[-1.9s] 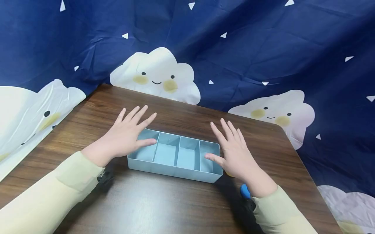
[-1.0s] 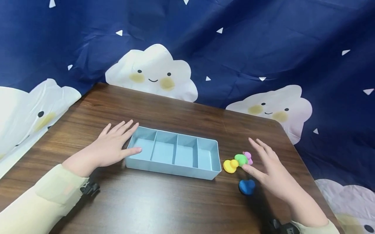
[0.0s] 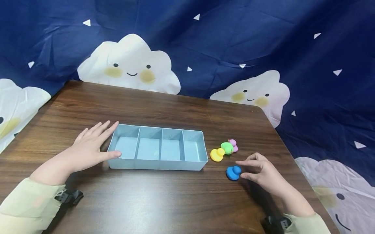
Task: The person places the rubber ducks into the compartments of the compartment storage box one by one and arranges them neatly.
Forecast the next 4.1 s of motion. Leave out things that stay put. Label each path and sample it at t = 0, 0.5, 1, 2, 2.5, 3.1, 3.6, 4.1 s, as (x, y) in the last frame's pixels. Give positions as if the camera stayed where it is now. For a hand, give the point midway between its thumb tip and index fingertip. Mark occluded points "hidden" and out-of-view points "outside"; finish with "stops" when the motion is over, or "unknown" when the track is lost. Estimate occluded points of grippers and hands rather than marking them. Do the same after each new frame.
blue rubber duck: (233, 173) (233, 173) (233, 173) (232, 172) (232, 169) (229, 159) (211, 149) (187, 142)
right hand: (242, 169) (240, 169) (241, 171) (240, 172) (239, 170) (237, 161) (221, 152) (197, 145)

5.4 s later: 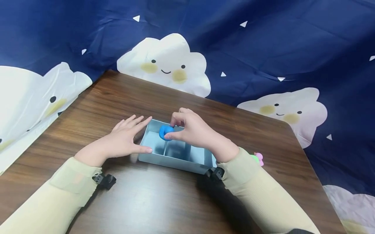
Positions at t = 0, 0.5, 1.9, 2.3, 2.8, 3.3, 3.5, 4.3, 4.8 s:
blue rubber duck: (166, 132) (157, 132) (152, 140) stops
right hand: (173, 134) (163, 133) (157, 141) (158, 141) (172, 131) (227, 135) (249, 143) (262, 161) (254, 164)

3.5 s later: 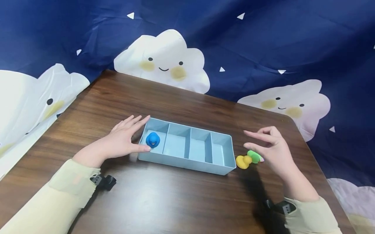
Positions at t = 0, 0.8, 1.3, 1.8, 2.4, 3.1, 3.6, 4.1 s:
yellow rubber duck: (243, 162) (243, 162) (243, 162) (245, 162) (244, 160) (250, 150) (238, 144) (219, 140)
right hand: (249, 138) (263, 156) (256, 159) (253, 160) (252, 159) (260, 150) (247, 141) (228, 138)

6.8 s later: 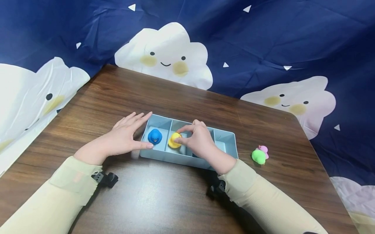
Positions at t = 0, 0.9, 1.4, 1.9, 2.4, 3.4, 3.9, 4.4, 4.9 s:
right hand: (180, 137) (183, 139) (184, 140) (184, 141) (184, 142) (284, 122) (272, 146) (269, 147) (269, 149)

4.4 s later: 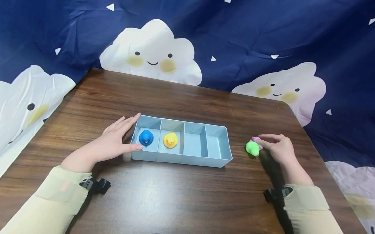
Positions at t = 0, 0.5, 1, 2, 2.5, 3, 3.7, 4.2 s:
pink rubber duck: (257, 142) (257, 141) (259, 141) (260, 135) (252, 130) (239, 126) (220, 129) (204, 132)
right hand: (262, 138) (262, 140) (266, 138) (267, 132) (260, 126) (247, 123) (226, 125) (211, 128)

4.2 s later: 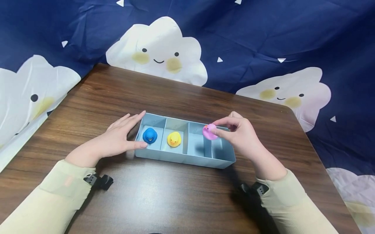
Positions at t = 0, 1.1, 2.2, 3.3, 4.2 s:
pink rubber duck: (210, 132) (199, 135) (196, 141) stops
right hand: (216, 128) (204, 132) (201, 138) stops

